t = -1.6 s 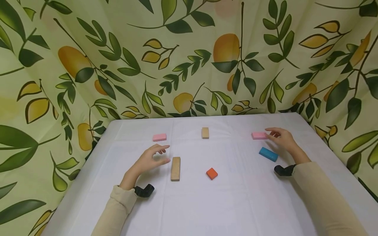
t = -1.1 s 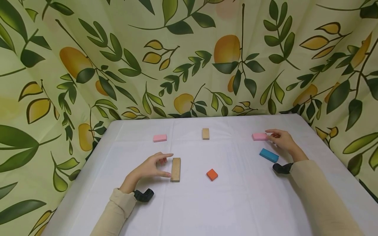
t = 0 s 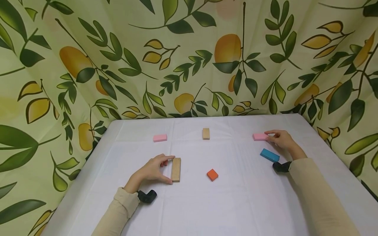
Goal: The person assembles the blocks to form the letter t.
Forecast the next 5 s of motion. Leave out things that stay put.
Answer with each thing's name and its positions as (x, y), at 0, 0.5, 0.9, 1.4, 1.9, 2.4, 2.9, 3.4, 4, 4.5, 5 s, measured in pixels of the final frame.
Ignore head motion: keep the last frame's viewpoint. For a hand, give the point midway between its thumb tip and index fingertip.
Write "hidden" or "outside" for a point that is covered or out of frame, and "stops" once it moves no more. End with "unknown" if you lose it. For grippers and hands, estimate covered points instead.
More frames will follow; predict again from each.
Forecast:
long wooden block: (176, 169) (176, 169) (178, 167) (183, 162) (187, 158) (191, 157) (195, 155) (198, 154) (203, 156) stops
left hand: (175, 172) (175, 171) (177, 169) (182, 164) (186, 160) (190, 158) (195, 157) (198, 156) (202, 157) stops

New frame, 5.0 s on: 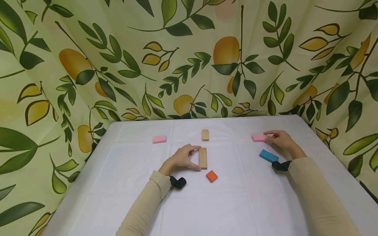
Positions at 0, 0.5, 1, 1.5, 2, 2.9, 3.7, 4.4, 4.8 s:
pink block: (259, 138) (259, 138) (259, 138) (259, 138) (259, 139) (254, 140) (246, 142) (242, 144) (238, 145)
right hand: (268, 137) (267, 138) (267, 138) (266, 139) (266, 140) (261, 141) (254, 143) (250, 145) (246, 146)

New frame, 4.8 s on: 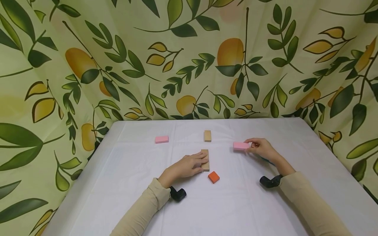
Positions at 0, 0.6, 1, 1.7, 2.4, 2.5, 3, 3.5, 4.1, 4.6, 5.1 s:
pink block: (240, 146) (236, 147) (232, 147) (227, 148) (222, 147) (221, 147) (219, 148) (216, 148) (214, 147) stops
right hand: (248, 147) (243, 148) (239, 148) (234, 148) (228, 148) (227, 148) (225, 148) (222, 148) (220, 147) stops

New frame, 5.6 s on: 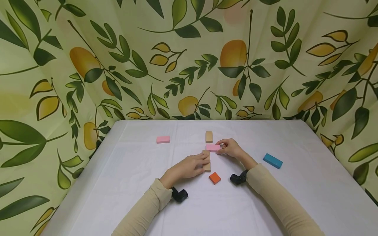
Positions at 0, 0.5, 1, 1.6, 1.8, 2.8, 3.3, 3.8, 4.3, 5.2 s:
left hand: (209, 167) (209, 166) (209, 166) (204, 163) (200, 160) (182, 147) (175, 144) (166, 141) (160, 140) (160, 140)
right hand: (219, 150) (219, 149) (219, 153) (214, 162) (211, 164) stops

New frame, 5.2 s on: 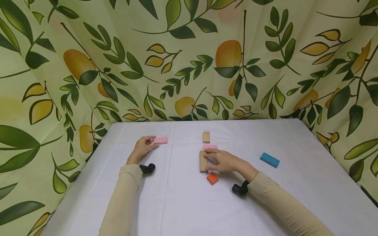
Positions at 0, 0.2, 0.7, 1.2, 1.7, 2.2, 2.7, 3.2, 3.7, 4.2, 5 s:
pink block: (161, 140) (161, 140) (161, 141) (161, 141) (164, 141) (166, 142) (170, 142) (173, 142) (176, 143) (178, 144) (182, 144)
left hand: (157, 142) (157, 142) (157, 143) (157, 142) (160, 142) (162, 143) (166, 143) (170, 143) (172, 144) (175, 144) (179, 145)

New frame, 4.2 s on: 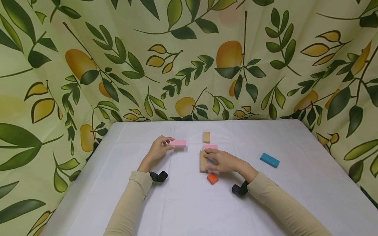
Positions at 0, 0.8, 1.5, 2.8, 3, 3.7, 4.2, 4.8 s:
pink block: (179, 144) (182, 144) (186, 145) (193, 146) (193, 146) (196, 147) stops
left hand: (175, 144) (179, 145) (183, 146) (190, 147) (191, 147) (193, 147) stops

